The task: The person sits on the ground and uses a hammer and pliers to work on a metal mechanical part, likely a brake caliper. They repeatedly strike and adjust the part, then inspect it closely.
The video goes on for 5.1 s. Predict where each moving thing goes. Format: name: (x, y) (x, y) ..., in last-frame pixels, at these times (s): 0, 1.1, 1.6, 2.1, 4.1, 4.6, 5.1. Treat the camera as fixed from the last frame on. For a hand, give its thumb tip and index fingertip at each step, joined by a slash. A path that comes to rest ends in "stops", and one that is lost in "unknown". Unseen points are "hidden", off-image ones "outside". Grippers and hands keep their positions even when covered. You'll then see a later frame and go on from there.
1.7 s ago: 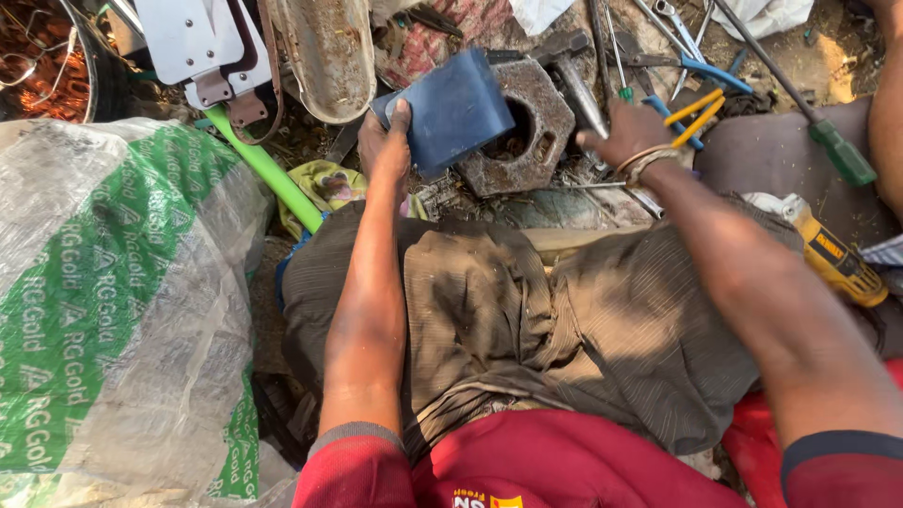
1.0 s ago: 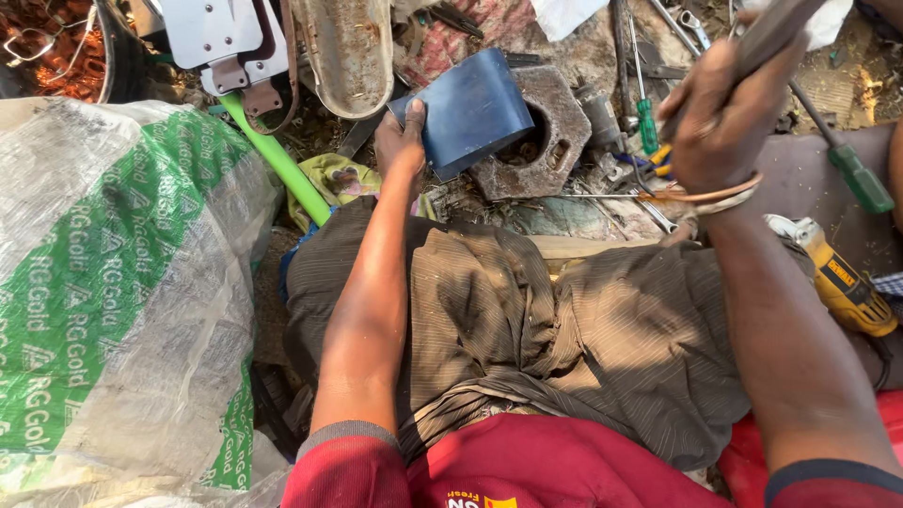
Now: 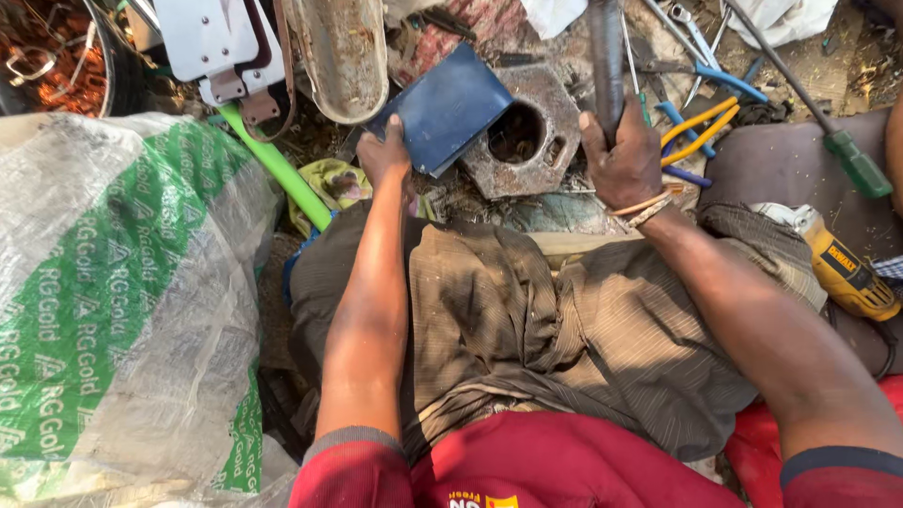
steel-handled hammer: (607, 59) (621, 100) (628, 104) (610, 83) stops
white sack: (553, 14) (553, 14) (553, 14) outside hidden (501, 12) (501, 12)
right hand: (581, 128)/(602, 123) (596, 131)/(607, 135) (606, 130)/(628, 138) outside unknown

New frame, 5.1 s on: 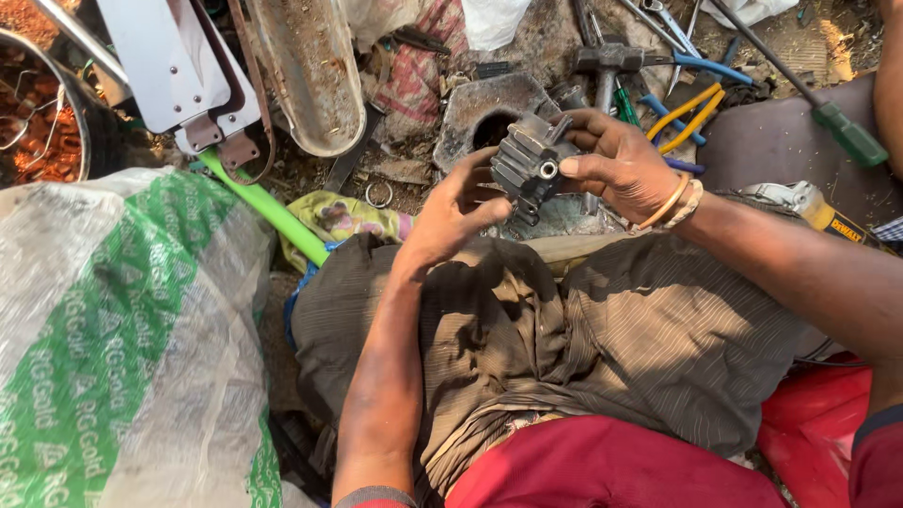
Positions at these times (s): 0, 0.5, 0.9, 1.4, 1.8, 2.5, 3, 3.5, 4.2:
metal brake caliper: (531, 159) (515, 161) (492, 158) stops
left hand: (509, 207)/(493, 150) (525, 223)/(486, 138) (449, 157)/(509, 164) (429, 139)/(494, 150) (434, 140)/(482, 155) (422, 133)/(483, 146) (429, 139)/(478, 130) (425, 140)/(476, 126) (418, 137)/(478, 134)
right hand: (569, 159)/(555, 122) (557, 154)/(539, 144) (531, 176)/(538, 118) (536, 169)/(540, 139) (550, 144)/(541, 139) (537, 173)/(536, 131) (544, 157)/(541, 122) (547, 150)/(551, 121) (544, 152)/(549, 126)

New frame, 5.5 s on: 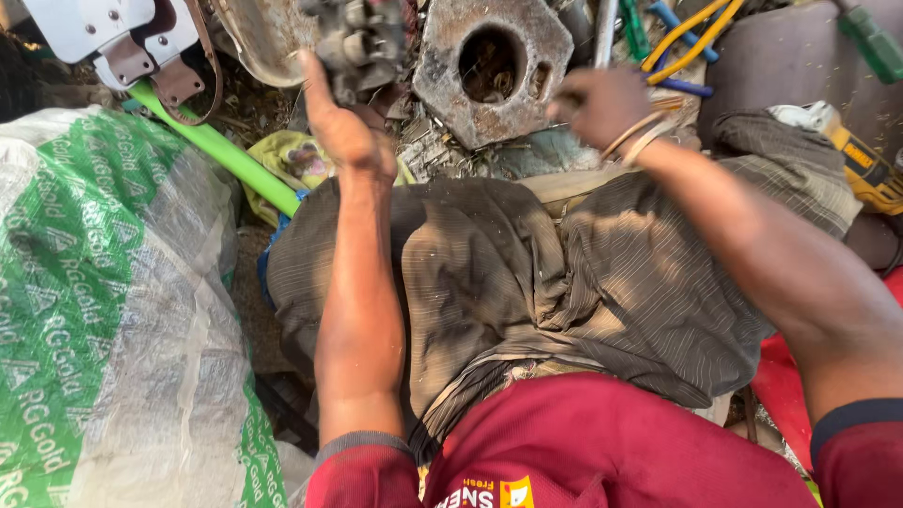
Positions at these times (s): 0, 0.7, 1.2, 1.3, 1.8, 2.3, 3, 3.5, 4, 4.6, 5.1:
metal brake caliper: (358, 40) (377, 65) (380, 69) (385, 67) (399, 67) (428, 84) (447, 98) (438, 84) (437, 93) (456, 102) (443, 107)
small thin metal pin: hidden hidden hidden hidden hidden (505, 56) (475, 81) (505, 60) (501, 77) (481, 72) (489, 77)
left hand: (301, 71)/(341, 44) (317, 74)/(360, 52) (321, 75)/(361, 50) (324, 74)/(364, 52) (340, 67)/(387, 61) (368, 64)/(420, 64) (390, 68)/(432, 64) (370, 64)/(409, 58) (373, 65)/(415, 65) (385, 64)/(449, 69) (366, 64)/(422, 67)
right hand: (545, 107)/(555, 102) (478, 165)/(470, 156) (502, 122)/(500, 119) (489, 142)/(484, 137) (475, 166)/(468, 157) (511, 70)/(515, 54) (482, 84)/(493, 49) (512, 71)/(515, 47) (512, 77)/(522, 63) (490, 81)/(497, 60) (503, 65)/(511, 53)

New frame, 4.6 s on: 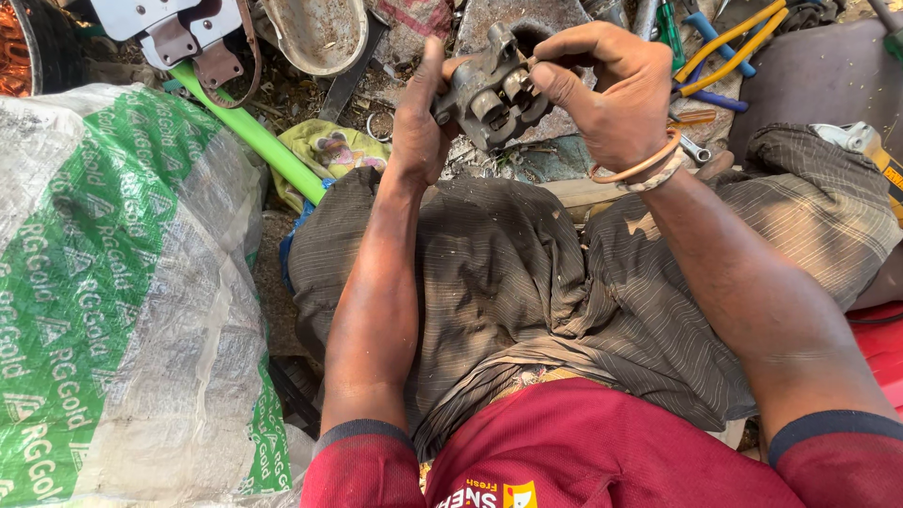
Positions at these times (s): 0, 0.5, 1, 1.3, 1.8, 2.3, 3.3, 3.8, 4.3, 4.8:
metal brake caliper: (494, 96) (481, 100) (491, 105) (497, 108) (497, 99) (510, 90) (500, 66) (516, 58) (511, 63) (495, 44)
small thin metal pin: (525, 65) (533, 71) (520, 98) (528, 96) hidden hidden hidden hidden hidden hidden
left hand: (428, 54)/(490, 63) (408, 54)/(463, 60) (415, 55)/(483, 73) (420, 53)/(493, 71) (449, 58)/(519, 60) (468, 68)/(511, 62) (463, 81)/(462, 18) (503, 117)/(480, 17) (520, 127)/(478, 26) (470, 69)/(462, 14)
right hand: (533, 74)/(541, 54) (547, 59)/(557, 48) (538, 82)/(548, 68) (542, 80)/(555, 67) (488, 127)/(489, 112) (499, 120)/(502, 104) (544, 103)/(541, 103) (520, 95)/outside (539, 78)/outside (537, 59)/(537, 0)

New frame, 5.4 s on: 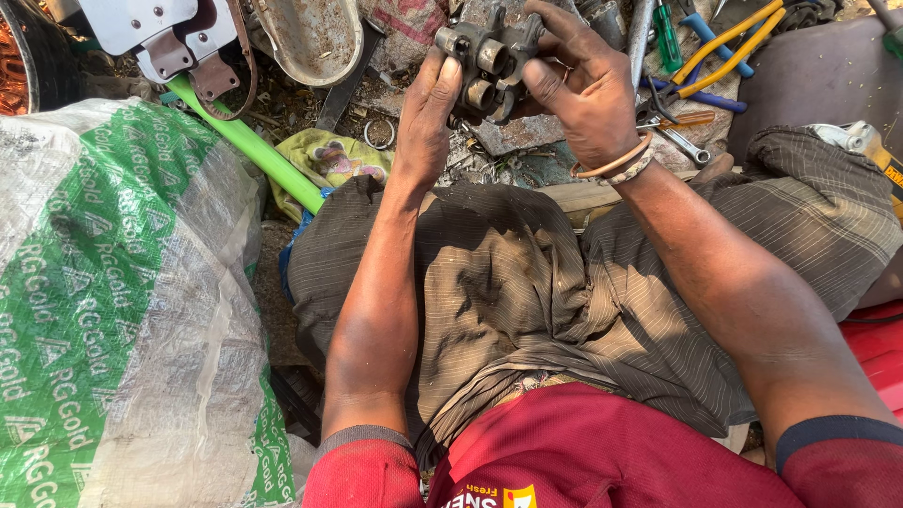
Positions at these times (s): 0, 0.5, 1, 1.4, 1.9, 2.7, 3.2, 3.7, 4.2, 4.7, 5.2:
metal brake caliper: (488, 63) (507, 108) (509, 101) (646, 10) (570, 27) (495, 73) (498, 92) (521, 62) (583, 32) (504, 92) (625, 10)
left hand: (451, 67)/(471, 37) (457, 64)/(462, 40) (447, 63)/(447, 32) (398, 48)/(412, 24) (385, 49)/(409, 29) (436, 55)/(475, 56) (460, 64)/(471, 72) (387, 46)/(420, 37) (374, 53)/(408, 29) (449, 59)/(473, 71) (421, 51)/(452, 37)
right hand: (533, 70)/(530, 10) (537, 59)/(497, 84) (534, 61)/(508, 73) (556, 48)/(597, 0) (528, 34)/outside (531, 73)/(513, 34) (490, 136)/(487, 77) (541, 76)/(535, 5) (553, 59)/outside (517, 126)/(496, 63) (583, 59)/outside

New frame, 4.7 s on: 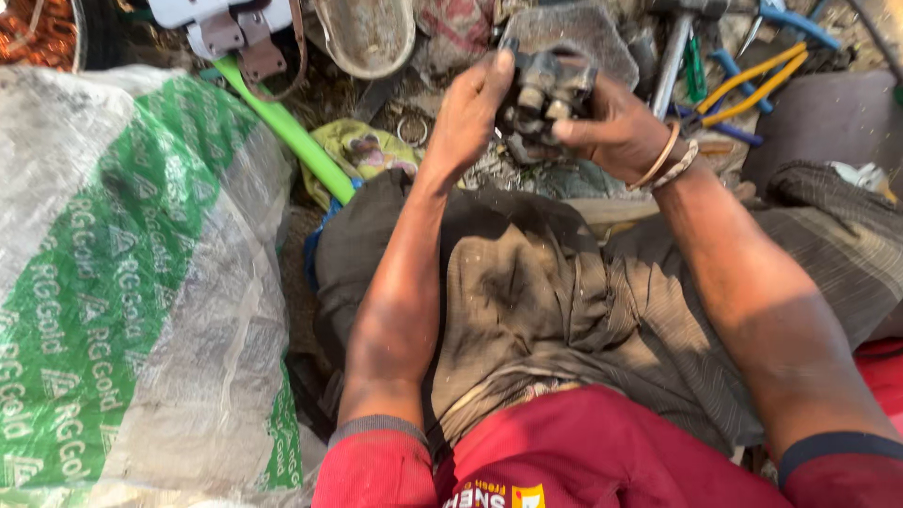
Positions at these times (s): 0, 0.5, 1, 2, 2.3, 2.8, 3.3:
metal brake caliper: (547, 96) (688, 25) (542, 69) (574, 62) (642, 26) (572, 68) (540, 82)
left hand: (500, 57)/(516, 73) (474, 47)/(499, 38) (483, 45)/(493, 40) (419, 39)/(454, 28) (414, 35)/(452, 29) (403, 39)/(444, 30) (503, 62)/(509, 62)
right hand: (560, 129)/(542, 67) (639, 68)/outside (560, 113)/(556, 52) (557, 73)/(584, 31) (576, 49)/outside (561, 69)/(579, 14) (576, 47)/(536, 53)

